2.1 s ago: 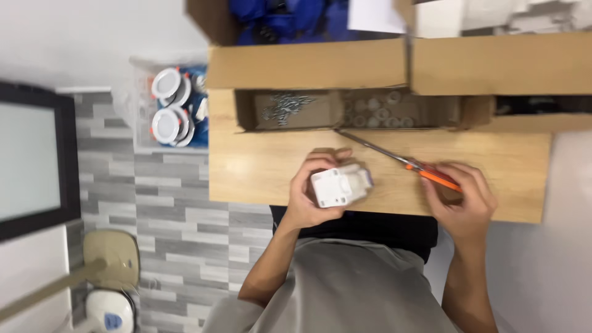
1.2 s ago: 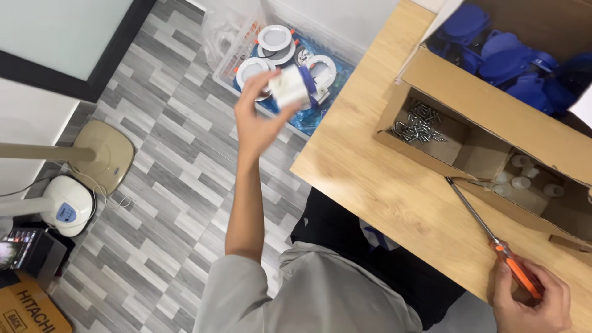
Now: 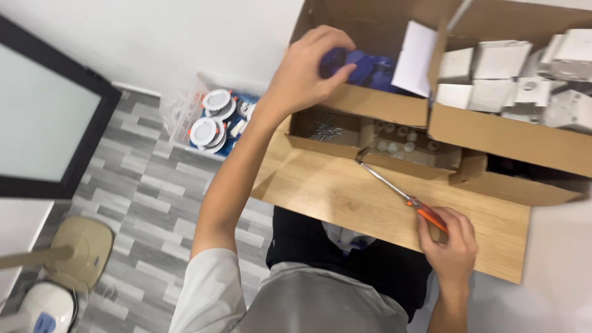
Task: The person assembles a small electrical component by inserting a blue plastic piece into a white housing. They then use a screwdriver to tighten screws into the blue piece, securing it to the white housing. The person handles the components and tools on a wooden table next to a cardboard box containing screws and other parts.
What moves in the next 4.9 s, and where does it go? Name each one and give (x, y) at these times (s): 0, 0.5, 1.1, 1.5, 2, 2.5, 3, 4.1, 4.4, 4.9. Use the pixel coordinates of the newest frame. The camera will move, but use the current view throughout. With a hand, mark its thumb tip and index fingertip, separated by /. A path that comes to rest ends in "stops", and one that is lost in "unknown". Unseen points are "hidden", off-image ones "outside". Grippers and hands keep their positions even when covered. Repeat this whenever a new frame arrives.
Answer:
blue socket insert with lid: hidden hidden (377, 36) (370, 169) (378, 221) (377, 217) (378, 214) stops
black rubber gasket: hidden hidden hidden hidden hidden hidden hidden (377, 234) (380, 227) (382, 214)
left hand: (352, 65)/(351, 51) (359, 73)/(370, 53) (378, 59)/(374, 27) (394, 192)/(369, 155) (394, 228)/(390, 209) (395, 230)/(393, 201) (381, 239)/(384, 199) (365, 219)/(378, 220) (370, 224)/(376, 228) (372, 212)/(383, 217)
right hand: (423, 214)/(434, 210) (428, 213)/(438, 208) (424, 215)/(437, 207) (494, 184)/(510, 171) (502, 158)/(517, 154) (502, 164)/(528, 156) (513, 155)/(521, 163) (392, 233)/(394, 225) (404, 226)/(402, 215) (392, 223)/(392, 223)

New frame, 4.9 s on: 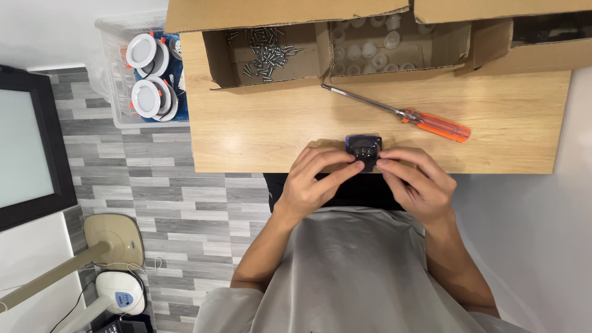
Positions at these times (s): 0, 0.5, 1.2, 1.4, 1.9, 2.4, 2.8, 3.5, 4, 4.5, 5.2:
blue socket insert with lid: (364, 151) (363, 153) (363, 153) (363, 152) (363, 151) (362, 153) (360, 154) (363, 155) (363, 156) (358, 157) (303, 157)
black rubber gasket: (364, 155) (363, 152) (363, 150) (363, 150) (363, 152) (362, 153) (360, 154) (364, 159) (365, 161) (360, 162) (304, 160)
white socket housing: outside outside outside outside outside outside outside outside outside outside (367, 166)
left hand: (350, 159)/(365, 164) (351, 155)/(365, 161) (353, 159)/(360, 157) (354, 160)/(358, 156) (351, 158)/(354, 158) (347, 159)/(352, 161) (354, 175)/(352, 164) (375, 185)/(363, 137) (377, 182)/(363, 136) (371, 183)/(357, 140) (330, 191)/(279, 139)
right hand: (381, 160)/(379, 161) (381, 154)/(379, 156) (376, 153)/(374, 154) (375, 155)/(375, 154) (377, 158)/(372, 162) (377, 159)/(373, 165) (373, 166)/(372, 165) outside outside outside (346, 189)/(368, 142)

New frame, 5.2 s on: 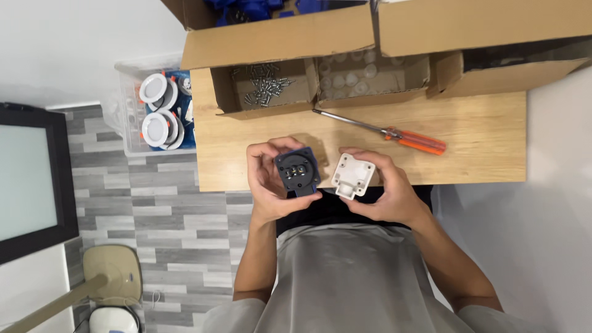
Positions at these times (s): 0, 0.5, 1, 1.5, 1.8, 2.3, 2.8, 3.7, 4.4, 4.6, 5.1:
blue socket insert with lid: (297, 172) (326, 182) (347, 173) (350, 171) (355, 173) (352, 170) (350, 168) (346, 161) (352, 170) (354, 173) (355, 174)
white socket housing: (352, 176) (352, 181) (363, 173) (364, 171) (356, 169) (353, 165) (350, 156) hidden (350, 166) (350, 173) (351, 175)
left hand: (321, 200)/(274, 155) (336, 214)/(317, 154) (359, 200)/(348, 154) (360, 197)/(351, 152) (364, 197)/(355, 152) (365, 198)/(356, 152) (351, 161)/(356, 148) (354, 162)/(359, 152) (351, 169)/(357, 151) (358, 180)/(357, 159) (364, 188)/(358, 160)
right hand: (337, 200)/(353, 156) (340, 203)/(353, 160) (352, 195)/(362, 149) (356, 194)/(362, 145) (357, 195)/(363, 143) (348, 210)/(357, 135) (361, 158)/(352, 133) (361, 152)/(346, 137) (368, 153)/(353, 132) (377, 120)/(369, 102) (340, 63)/(356, 65)

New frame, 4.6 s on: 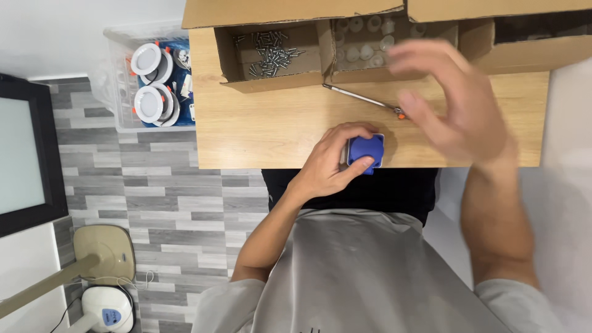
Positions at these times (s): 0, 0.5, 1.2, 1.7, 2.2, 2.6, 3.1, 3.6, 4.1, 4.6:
blue socket insert with lid: (366, 152) (368, 152) (368, 152) (364, 151) (357, 145) (359, 148) (362, 150) (367, 158) (366, 166) (368, 178)
small white plastic cap: hidden hidden hidden (407, 97) (400, 154) (379, 163) (379, 164) (386, 166) (389, 167) (390, 169)
left hand: (371, 159)/(370, 137) (377, 167)/(372, 137) (381, 173)/(373, 137) (369, 174)/(362, 138) (366, 173)/(349, 125) (357, 163)/(366, 126) (365, 161)/(365, 128) (374, 167)/(365, 137) (373, 171)/(359, 151) (370, 178)/(360, 168)
right hand: (402, 90)/(394, 71) (362, 27)/(375, 33) (380, 41)/(390, 31) (399, 101)/(410, 89) (399, 161)/(405, 147) (380, 168)/(384, 158) (376, 169)/(382, 164) (383, 170)/(389, 165) (387, 169)/(393, 163) (389, 174)/(393, 163)

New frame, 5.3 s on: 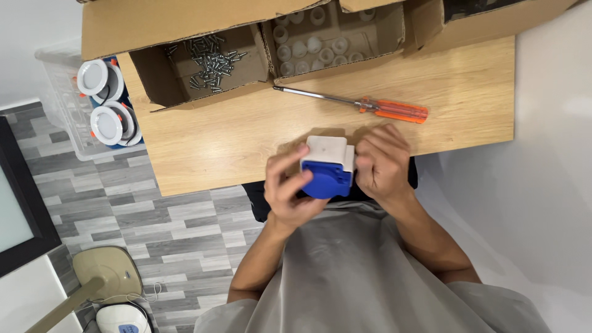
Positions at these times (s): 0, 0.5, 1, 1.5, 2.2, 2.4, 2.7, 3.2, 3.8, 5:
orange-handled screwdriver: (356, 103) (356, 103) (355, 104) (370, 111) (394, 118) (392, 110) (339, 72) (264, 47) (310, 45) (415, 130)
blue socket insert with lid: (326, 180) (315, 172) (314, 146) (315, 140) (316, 142) (315, 141) (313, 142) (311, 143) stops
white socket housing: (328, 153) (322, 147) (312, 142) (309, 139) (312, 138) (311, 137) (309, 138) (308, 140) (309, 146) (309, 146)
small metal screw: hidden hidden hidden hidden hidden hidden hidden hidden (200, 60) (271, 143)
left hand: (336, 181)/(309, 172) (338, 172)/(299, 158) (330, 149)/(303, 129) (331, 150)/(320, 129) (331, 152)/(320, 132) (330, 150)/(321, 134) (328, 152)/(320, 133) (333, 159)/(318, 135) (326, 168)/(308, 134) (277, 148)/(270, 137)
right hand: (359, 170)/(361, 164) (354, 159)/(349, 154) (373, 112)/(387, 93) (389, 124)/(406, 109) (435, 132)/(474, 113) (442, 125)/(482, 101) (389, 92)/(435, 70) (272, 53)/(278, 41) (347, 50)/(379, 32) (502, 143)/(537, 115)

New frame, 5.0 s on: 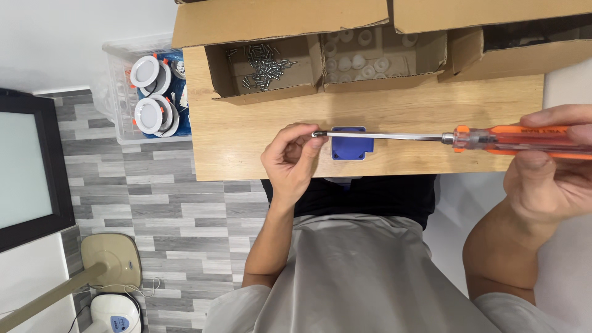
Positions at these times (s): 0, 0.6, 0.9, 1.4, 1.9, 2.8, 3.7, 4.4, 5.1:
orange-handled screwdriver: (450, 139) (460, 141) (468, 136) (448, 104) (415, 106) (402, 95) (393, 106) (400, 114) (401, 116)
small metal screw: (316, 134) (328, 142) (344, 146) (370, 125) (368, 125) hidden hidden hidden hidden
left hand: (320, 139)/(315, 129) (326, 143)/(329, 136) (346, 148)/(345, 139) (388, 160)/(368, 118) (387, 164)/(376, 113) (385, 161)/(370, 131) (379, 163)/(366, 139) (380, 163)/(367, 132) (379, 165)/(372, 128)
right hand: (535, 153)/(569, 131) (550, 157)/(538, 122) (562, 136)/(544, 99) (495, 100)/(467, 62) (439, 111)/(480, 24) (352, 87)/(384, 35) (353, 105)/(379, 59) (391, 118)/(386, 67) (392, 132)/(378, 89)

